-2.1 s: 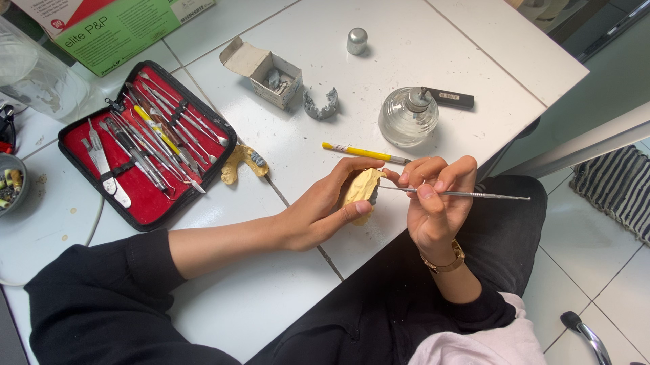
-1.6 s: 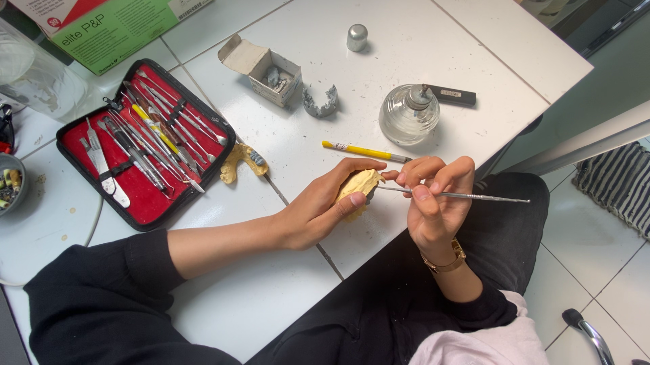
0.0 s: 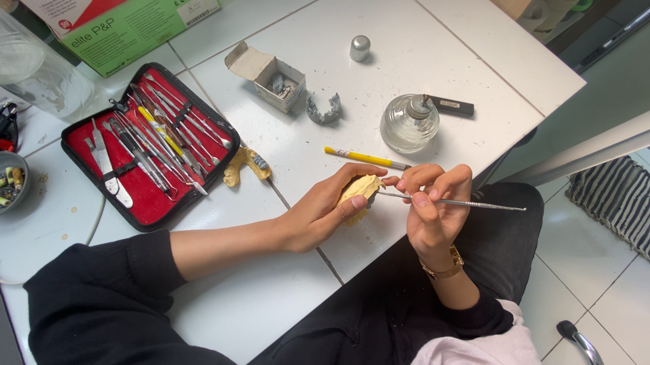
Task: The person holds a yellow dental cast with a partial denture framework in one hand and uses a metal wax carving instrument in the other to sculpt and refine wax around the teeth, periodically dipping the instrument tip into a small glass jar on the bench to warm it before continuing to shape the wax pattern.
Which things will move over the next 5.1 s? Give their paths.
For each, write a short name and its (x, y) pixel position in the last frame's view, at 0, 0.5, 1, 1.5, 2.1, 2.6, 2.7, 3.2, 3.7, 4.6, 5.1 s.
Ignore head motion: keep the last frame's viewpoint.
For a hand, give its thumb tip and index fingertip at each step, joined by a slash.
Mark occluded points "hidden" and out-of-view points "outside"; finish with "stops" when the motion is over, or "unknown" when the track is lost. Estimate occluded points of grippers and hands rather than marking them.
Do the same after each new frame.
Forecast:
metal wax carving instrument: (451, 202) (452, 203) (454, 200) (460, 199) (477, 180) (480, 131) (479, 131) (477, 130) (474, 130) (433, 225) (433, 222)
left hand: (364, 198)/(378, 172) (367, 198)/(382, 172) (370, 197)/(386, 173) (373, 194)/(391, 170) (368, 189)/(387, 163) (362, 184)/(382, 158) (359, 181)/(383, 161) (354, 179)/(379, 175) (362, 184)/(386, 179) (347, 173)/(360, 185) (349, 175)/(360, 187)
right hand: (417, 195)/(436, 190) (418, 197)/(436, 191) (424, 194)/(441, 188) (429, 192)/(444, 188) (463, 173)/(474, 168) (483, 126)/(485, 127) (480, 124)/(483, 128) (468, 124)/(480, 127) (468, 122)/(479, 130) (394, 208)/(410, 204) (391, 207)/(406, 205)

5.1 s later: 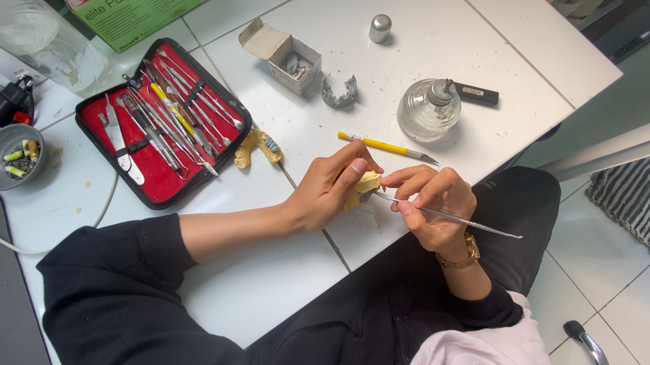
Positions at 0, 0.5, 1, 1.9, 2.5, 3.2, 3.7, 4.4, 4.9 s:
metal wax carving instrument: (446, 215) (446, 215) (446, 215) (447, 217) (446, 218) (447, 215) (445, 216) (445, 217) (502, 179)
left hand: (362, 162)/(372, 176) (362, 162)/(372, 175) (360, 161)/(372, 174) (361, 161)/(374, 174) (359, 161)/(373, 173) (360, 160)/(373, 173) (360, 160)/(372, 173) (356, 159)/(372, 173) (350, 149)/(378, 162)
right hand: (403, 198)/(419, 196) (403, 199)/(418, 196) (401, 198)/(416, 197) (402, 200)/(416, 198) (401, 201)/(417, 199) (403, 198)/(418, 196) (400, 200)/(413, 197) (401, 201)/(415, 198) (466, 150)/(482, 151)

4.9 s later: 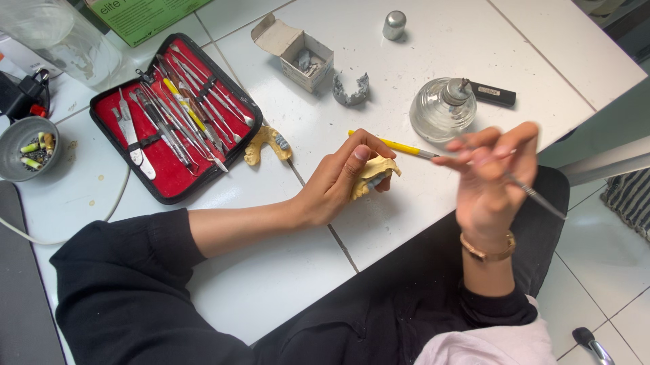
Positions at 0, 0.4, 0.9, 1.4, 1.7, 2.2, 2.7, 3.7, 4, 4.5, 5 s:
yellow dental cast with blue-gray wax: (375, 173) (378, 173) (390, 172) (389, 173) (387, 175) stops
metal wax carving instrument: (517, 182) (531, 132) (538, 122) (534, 124) (534, 126) (530, 129) (531, 132) (521, 135) (519, 133) (516, 128) (517, 127)
left hand: (361, 148)/(388, 162) (365, 151)/(398, 161) (381, 147)/(412, 157) (381, 146)/(411, 159) (377, 147)/(406, 162) (374, 146)/(405, 162) (377, 144)/(409, 162) (373, 149)/(405, 167) (374, 149)/(406, 167) (375, 147)/(406, 165) (374, 142)/(411, 167)
right hand: (480, 152)/(497, 153) (515, 120)/(525, 116) (522, 122)/(527, 122) (517, 121)/(524, 122) (517, 124)/(522, 122) (513, 123)/(521, 128) (515, 129)/(522, 127) (507, 124)/(522, 128) (504, 121)/(520, 126) (499, 116)/(517, 119) (499, 118)/(517, 118)

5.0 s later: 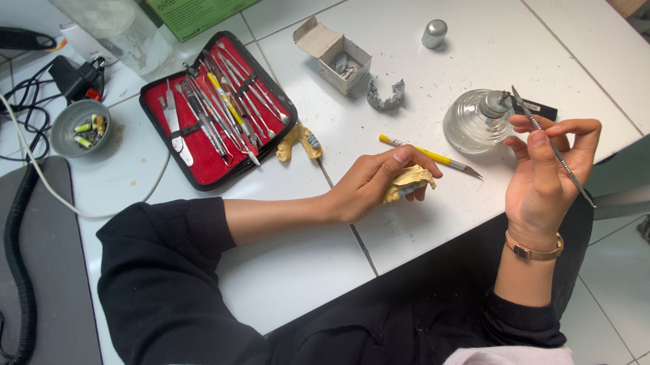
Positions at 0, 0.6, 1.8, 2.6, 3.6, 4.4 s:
metal wax carving instrument: (554, 146) (491, 205) (487, 216) (483, 220) (484, 233) (482, 227)
left hand: (403, 148)/(437, 177) (401, 151)/(432, 172) (395, 144)/(428, 167) (389, 150)/(421, 175) (395, 155)/(424, 183) (395, 153)/(423, 181)
right hand: (534, 134)/(554, 136) (469, 184)/(486, 183) (447, 195)/(465, 195) (449, 201)/(464, 200) (446, 208)/(465, 209) (444, 206)/(462, 207)

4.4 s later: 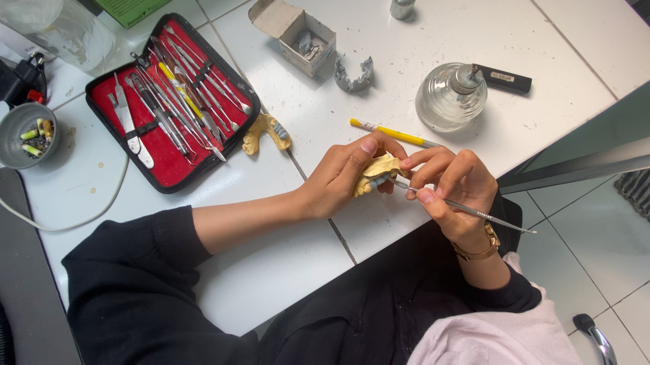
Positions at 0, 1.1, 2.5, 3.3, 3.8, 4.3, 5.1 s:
yellow dental cast with blue-gray wax: (378, 171) (378, 168) (379, 176) (381, 180) (376, 184) (378, 185) (383, 192)
metal wax carving instrument: (461, 206) (460, 206) (461, 215) (461, 218) (456, 225) (459, 226) (438, 242)
left hand: (369, 138)/(401, 163) (368, 135)/(400, 159) (370, 145)/(403, 165) (375, 151)/(403, 168) (373, 156)/(399, 175) (373, 155)/(401, 175) (372, 170)/(404, 178)
right hand: (423, 188)/(441, 187) (421, 185)/(438, 183) (424, 193)/(440, 191) (420, 196)/(439, 198) (416, 200)/(433, 204) (420, 203)/(437, 205) (409, 209)/(434, 218)

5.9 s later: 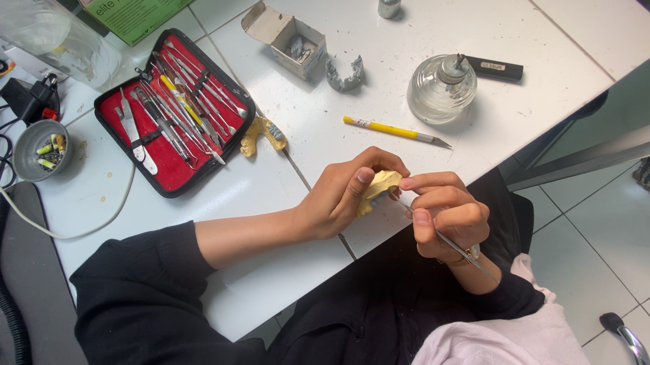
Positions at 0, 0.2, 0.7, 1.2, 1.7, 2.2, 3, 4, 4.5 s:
yellow dental cast with blue-gray wax: (380, 189) (379, 189) (379, 187) (380, 186) (381, 186) (384, 185) (378, 167) stops
metal wax carving instrument: (443, 236) (442, 236) (436, 236) (438, 236) (441, 236) (453, 235) (529, 96) (525, 83) (526, 82)
left hand: (366, 169)/(400, 174) (366, 175)/(399, 172) (371, 189)/(398, 166) (373, 187)/(397, 166) (372, 185)/(398, 167) (372, 181)/(402, 164) (358, 153)/(399, 153) (358, 151)/(400, 152) (357, 147)/(400, 151)
right hand: (417, 204)/(438, 212) (416, 202)/(436, 211) (417, 203)/(434, 210) (418, 202)/(434, 208) (421, 203)/(434, 209) (435, 199)/(449, 201) (503, 69)/(521, 75) (505, 52)/(514, 73) (509, 48)/(516, 70)

